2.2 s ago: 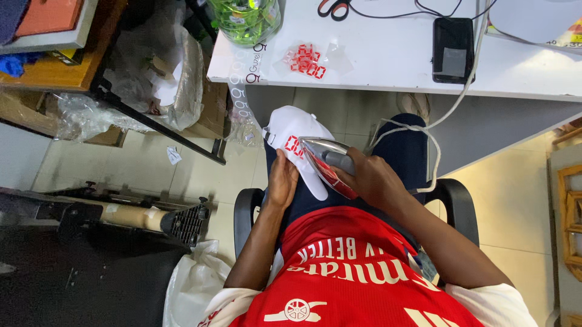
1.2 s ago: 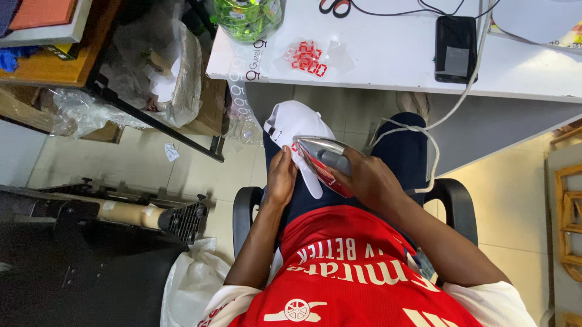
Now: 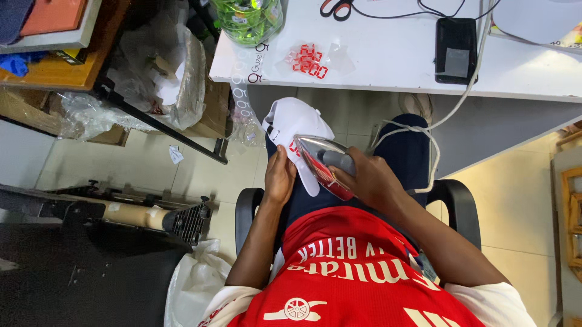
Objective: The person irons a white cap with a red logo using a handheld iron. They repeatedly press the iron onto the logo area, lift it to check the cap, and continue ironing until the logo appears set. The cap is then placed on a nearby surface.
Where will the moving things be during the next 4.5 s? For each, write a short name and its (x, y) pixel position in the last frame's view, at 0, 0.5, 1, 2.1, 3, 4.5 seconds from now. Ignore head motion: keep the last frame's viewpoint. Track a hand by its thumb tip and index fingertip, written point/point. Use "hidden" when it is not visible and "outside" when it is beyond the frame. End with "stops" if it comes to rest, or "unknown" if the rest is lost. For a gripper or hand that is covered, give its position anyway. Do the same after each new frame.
white cap with red logo: (293, 130) (293, 131) (290, 131) (300, 137) (294, 136) (301, 158)

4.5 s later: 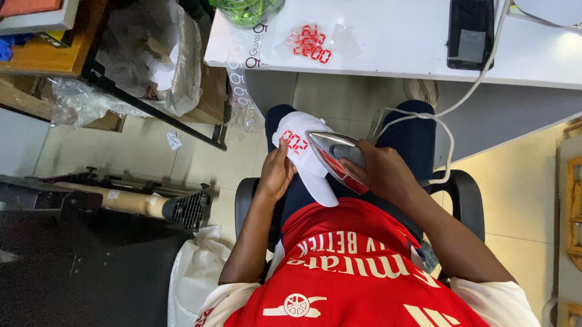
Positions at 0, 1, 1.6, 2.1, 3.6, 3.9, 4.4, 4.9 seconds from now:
white cap with red logo: (302, 149) (305, 138) (305, 137) (306, 137) (297, 130) (297, 127) (302, 130) (315, 137)
red and grey clothes iron: (341, 158) (339, 164) (341, 161) (338, 164) (338, 156) (334, 158) (337, 162) (417, 43)
left hand: (283, 139)/(302, 144) (289, 139)/(313, 140) (272, 142)/(312, 133) (277, 143)/(311, 134) (271, 142)/(304, 126) (273, 141)/(304, 128) (282, 142)/(310, 130) (270, 137)/(302, 120)
right hand: (345, 161)/(358, 154) (341, 169)/(352, 158) (345, 164)/(354, 152) (342, 168)/(350, 154) (343, 162)/(353, 150) (339, 164)/(351, 152) (341, 168)/(353, 157) (432, 37)/(443, 45)

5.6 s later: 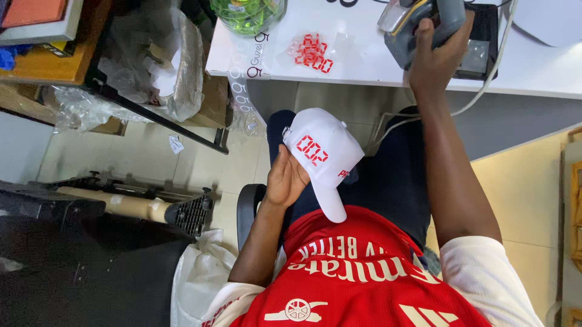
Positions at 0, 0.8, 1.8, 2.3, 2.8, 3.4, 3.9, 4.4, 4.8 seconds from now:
white cap with red logo: (323, 153) (330, 163) (334, 169) (328, 163) (321, 146) (309, 143) (298, 136) stops
red and grey clothes iron: (418, 27) (419, 34) (419, 34) (419, 34) (419, 34) (416, 33) (342, 158) stops
left hand: (282, 145)/(308, 130) (291, 131)/(340, 140) (293, 130)/(338, 144) (295, 127)/(334, 131) (298, 134)/(316, 126) (305, 149)/(309, 133) (299, 151)/(306, 158) (294, 146)/(310, 159) (298, 153)/(307, 164)
right hand: (429, 28)/(439, 16) (326, 147)/(324, 144) (329, 151)/(330, 149) (330, 148)/(328, 147) (349, 131)/(350, 118) (433, 25)/(435, 17) (353, 170)/(372, 163) (345, 168)/(361, 162) (345, 169)/(361, 163)

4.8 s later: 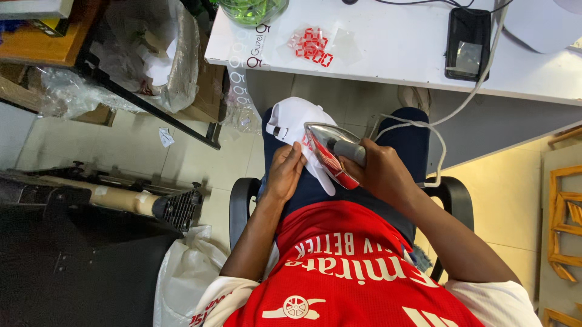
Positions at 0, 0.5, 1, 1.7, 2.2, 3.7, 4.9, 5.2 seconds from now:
white cap with red logo: (298, 129) (301, 127) (305, 129) (309, 130) (311, 125) (306, 126) (315, 137) (326, 146)
red and grey clothes iron: (339, 153) (350, 147) (347, 158) (345, 158) (346, 154) (341, 153) (434, 34) (433, 22)
left hand: (296, 143)/(305, 156) (294, 132)/(305, 128) (305, 136)/(306, 127) (302, 135)/(307, 138) (300, 136)/(308, 137) (295, 134)/(311, 127) (289, 132)/(305, 123) (295, 133)/(312, 125)
right hand: (342, 160)/(358, 155) (359, 157)/(375, 148) (352, 166)/(366, 156) (349, 165)/(358, 148) (346, 163)/(355, 144) (344, 158)/(351, 142) (447, 28)/(462, 39) (449, 24)/(459, 19)

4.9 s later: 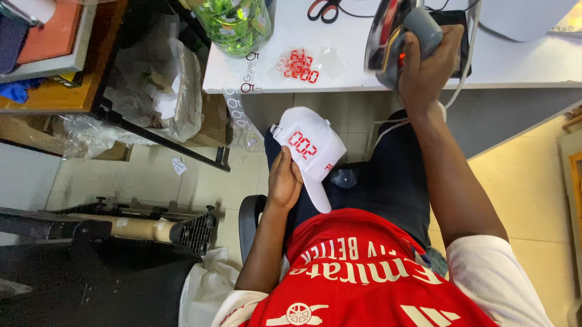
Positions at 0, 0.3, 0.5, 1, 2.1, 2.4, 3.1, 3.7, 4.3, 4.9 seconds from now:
white cap with red logo: (310, 149) (320, 157) (320, 154) (316, 152) (318, 155) (320, 154) (315, 151) (310, 146) (324, 153) (306, 145)
left hand: (284, 147)/(299, 137) (289, 147)/(306, 138) (292, 148)/(308, 141) (298, 155)/(309, 145) (308, 158)/(311, 141) (308, 158)/(313, 143) (301, 158)/(308, 142) (317, 160)/(325, 172) (303, 157)/(312, 156) (289, 151)/(301, 146)
right hand: (412, 34)/(431, 42) (414, 30)/(425, 24) (416, 36)/(433, 14) (319, 167)/(326, 148) (328, 144)/(328, 145) (335, 135)/(333, 132) (327, 157)/(327, 152) (327, 146)/(332, 147) (381, 97)/(395, 89) (406, 45)/(416, 48)

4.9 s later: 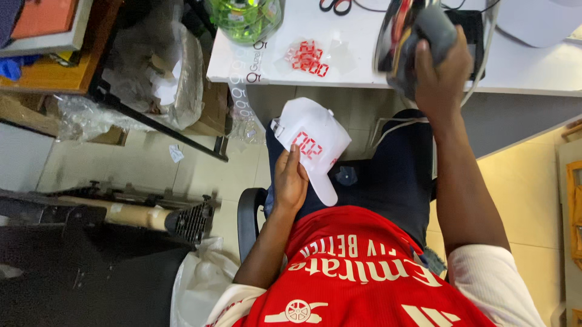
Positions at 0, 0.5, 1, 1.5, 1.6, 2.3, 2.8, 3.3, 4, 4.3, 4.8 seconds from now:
white cap with red logo: (312, 141) (291, 130) (294, 132) (295, 132) (302, 135) (304, 135) (303, 132) (305, 131) (316, 148) (321, 148) (331, 150)
red and grey clothes iron: (414, 44) (333, 153) (332, 156) (334, 157) (341, 153) (340, 165) (340, 162) (341, 162) (385, 82) (411, 34) (407, 34)
left hand: (294, 146)/(306, 141) (287, 139)/(300, 149) (293, 149)/(307, 142) (298, 147)/(308, 137) (297, 145)/(306, 136) (300, 147)/(307, 145) (298, 148)/(307, 151) (296, 146)/(303, 152) (291, 146)/(303, 141) (299, 148)/(311, 139) (307, 150)/(320, 140)
right hand: (424, 43)/(434, 46) (344, 166)/(359, 153) (341, 168)/(356, 159) (342, 166)/(357, 156) (347, 165)/(364, 156) (341, 173)/(358, 166) (339, 174)/(355, 166) (341, 174)/(359, 165) (392, 85)/(409, 99) (422, 31)/(429, 39) (424, 42)/(437, 18)

